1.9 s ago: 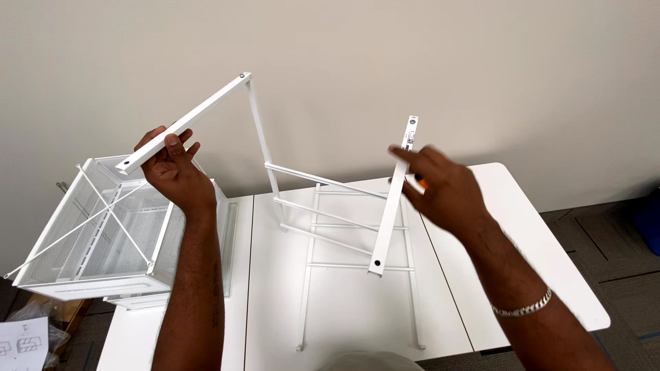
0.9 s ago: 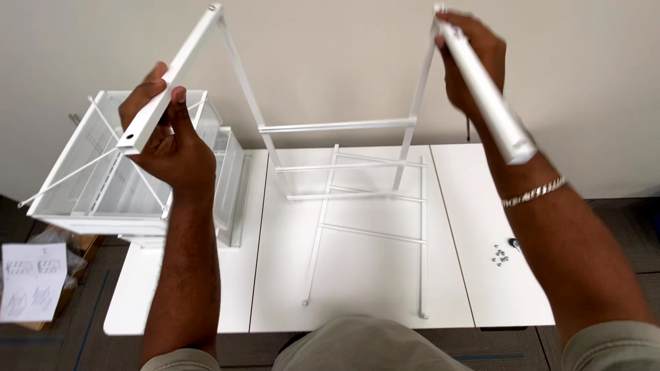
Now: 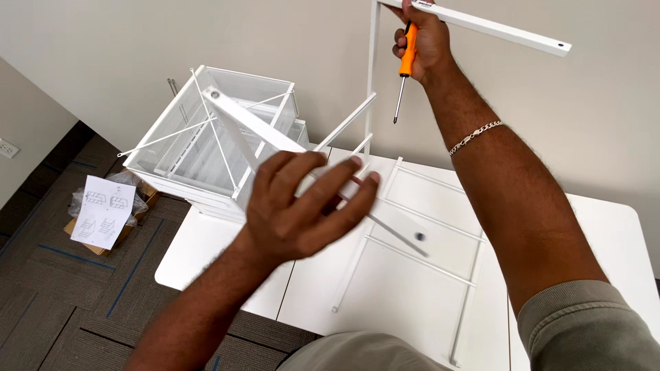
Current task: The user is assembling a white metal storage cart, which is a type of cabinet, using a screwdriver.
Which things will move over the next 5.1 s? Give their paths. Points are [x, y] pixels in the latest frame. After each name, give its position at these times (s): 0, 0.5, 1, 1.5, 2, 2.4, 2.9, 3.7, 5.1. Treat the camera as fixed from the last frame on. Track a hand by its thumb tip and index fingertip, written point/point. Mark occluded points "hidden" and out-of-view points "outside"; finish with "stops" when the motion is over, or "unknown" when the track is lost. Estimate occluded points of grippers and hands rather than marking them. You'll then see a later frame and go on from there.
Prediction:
white metal side frame with two crossbars: [342, 125] [337, 151] [358, 155] [451, 145] [496, 142] [499, 133] [485, 131] [351, 201] [342, 165]
white ladder-shaped side frame: [423, 250] [423, 250] [423, 250] [423, 250] [423, 250] [423, 250] [423, 250] [423, 250] [539, 242]
orange-handled screwdriver: [405, 70] [394, 88] [415, 135] [566, 247] [575, 292] [544, 278] stops
left hand: [365, 174]/[369, 179] [441, 224]/[468, 222] [455, 215]/[499, 220] [457, 180]/[508, 180] [496, 173]/[521, 148] [513, 168]/[521, 140] [503, 170]/[521, 142] [482, 163]/[490, 144] [448, 155]/[459, 138]
right hand: [404, 6]/[406, 4] [387, 26]/[380, 16] [404, 94]/[398, 87] [571, 257]/[566, 256] [567, 302]/[567, 307] [539, 286]/[540, 293] [486, 316]/[478, 303] [416, 328]/[413, 342] [575, 186]/[554, 199]

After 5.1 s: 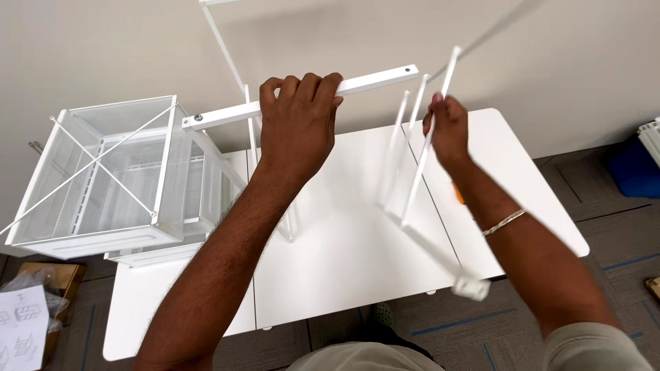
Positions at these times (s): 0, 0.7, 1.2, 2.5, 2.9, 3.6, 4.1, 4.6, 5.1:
white metal side frame with two crossbars: [252, 139] [265, 119] [312, 97] [363, 92] [350, 93] [307, 113] stops
white ladder-shaped side frame: [428, 144] [432, 124] [418, 117] [419, 122] [450, 77] [445, 63] [450, 57] [454, 56] [456, 52]
left hand: [333, 97]/[335, 81] [381, 97]/[334, 94] [413, 97]/[379, 85] [482, 106]/[465, 82] [475, 102]/[442, 107] [478, 100]/[450, 112] [479, 99]/[449, 111] [473, 101]/[446, 113] [475, 103]/[451, 115]
right hand: [439, 97]/[431, 114] [421, 80]/[414, 91] [397, 81]/[393, 93] [379, 93]/[374, 107] [397, 7]/outside [379, 4]/outside outside outside outside

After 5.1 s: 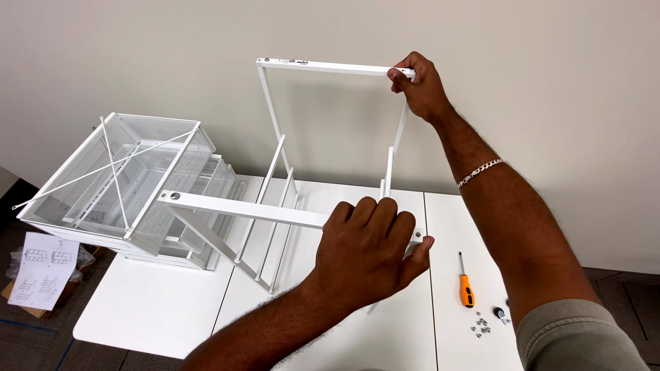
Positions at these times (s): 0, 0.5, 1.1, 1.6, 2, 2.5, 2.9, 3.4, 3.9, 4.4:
white metal side frame with two crossbars: [265, 184] [265, 183] [275, 175] [278, 175] [265, 197] [270, 175] [275, 171] [275, 176] [281, 180] [289, 185]
white ladder-shaped side frame: [388, 182] [389, 177] [393, 172] [400, 177] [403, 183] [399, 180] [404, 183] [405, 185] [405, 201] [405, 201]
left hand: [424, 234]/[393, 239] [427, 239]/[392, 245] [436, 245]/[395, 242] [396, 97]/[394, 64] [392, 82]/[394, 77] [396, 72]/[400, 71] [402, 73]/[402, 76] [402, 75]/[402, 72] [464, 131]/[421, 118] [317, 258]/[324, 262]
right hand: [390, 70]/[397, 75] [379, 75]/[385, 76] [417, 58]/[395, 77] [437, 61]/[415, 96] [429, 67]/[410, 103] [429, 57]/[409, 94] [433, 55]/[412, 93] [432, 52]/[408, 93] [452, 70]/[424, 74] [504, 281]/[499, 276]

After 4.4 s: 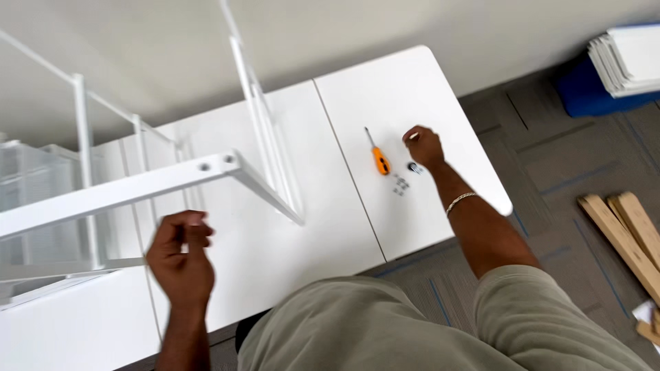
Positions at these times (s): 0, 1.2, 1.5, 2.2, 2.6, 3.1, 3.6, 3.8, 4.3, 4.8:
orange-handled screwdriver: [377, 153] [377, 153] [377, 153] [373, 151] [376, 150] [375, 149] [378, 143] [368, 127] outside outside
left hand: [196, 220]/[206, 220] [286, 255]/[286, 253] [316, 257]/[328, 246] [198, 243]/[184, 249] [195, 157]/[196, 155] [197, 163]/[205, 163] [203, 163]/[210, 163] [207, 163]/[183, 141] [209, 168]/[124, 108] [204, 171]/[135, 116]
right hand: [409, 140]/[403, 138] [343, 218]/[338, 216] [323, 257]/[328, 252] [366, 162]/[369, 152] [373, 163]/[377, 154] [377, 163]/[377, 155] [378, 156]/[375, 149] [374, 135]/[362, 127] outside unknown

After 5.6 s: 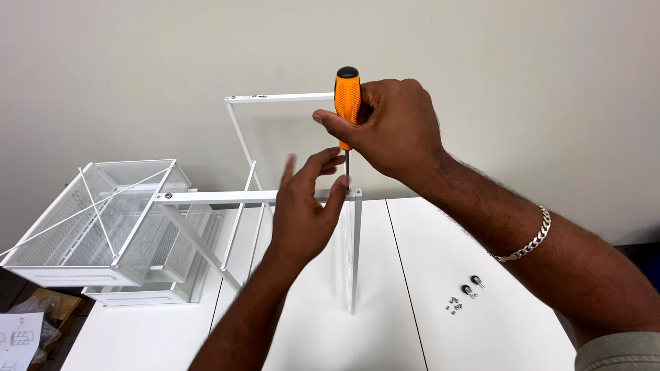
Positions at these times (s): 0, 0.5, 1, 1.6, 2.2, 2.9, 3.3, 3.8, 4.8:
orange-handled screwdriver: [348, 126] [343, 127] [356, 129] [342, 126] [347, 122] [344, 120] [343, 122] [334, 126] [346, 120]
left hand: [343, 181]/[343, 157] [347, 166]/[357, 156] [357, 171]/[359, 158] [349, 167]/[360, 152] [344, 168]/[354, 148] [343, 167]/[356, 146] [345, 166]/[353, 145] [344, 168]/[352, 144] [351, 166]/[355, 150]
right hand: [319, 115]/[365, 133] [337, 88]/[319, 56] [324, 91]/[363, 81] [314, 86]/[355, 77] [318, 74]/[364, 67] [324, 81]/[353, 77] [316, 72]/[343, 70] [307, 83]/[339, 80] [315, 83]/[362, 88]

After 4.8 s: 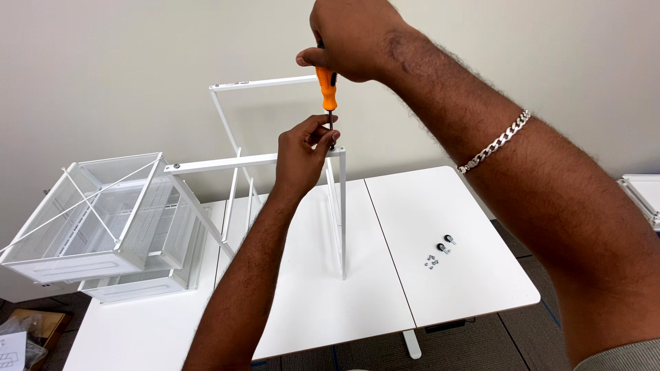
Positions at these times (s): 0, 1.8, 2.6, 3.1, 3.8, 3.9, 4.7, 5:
orange-handled screwdriver: [328, 91] [234, 68] [145, 118] [145, 116] [146, 118] [147, 117] [161, 109] [165, 109]
left hand: [335, 133]/[336, 119] [195, 175]/[150, 167] [204, 169]/[196, 166] [213, 168]/[197, 169] [220, 168]/[201, 172] stops
right hand: [301, 61]/[339, 63] [223, 33]/[236, 50] [142, 88]/[132, 84] [143, 86]/[131, 84] [141, 89]/[132, 88] [142, 89]/[132, 88] [139, 88]/[166, 97] [127, 85]/[175, 95]

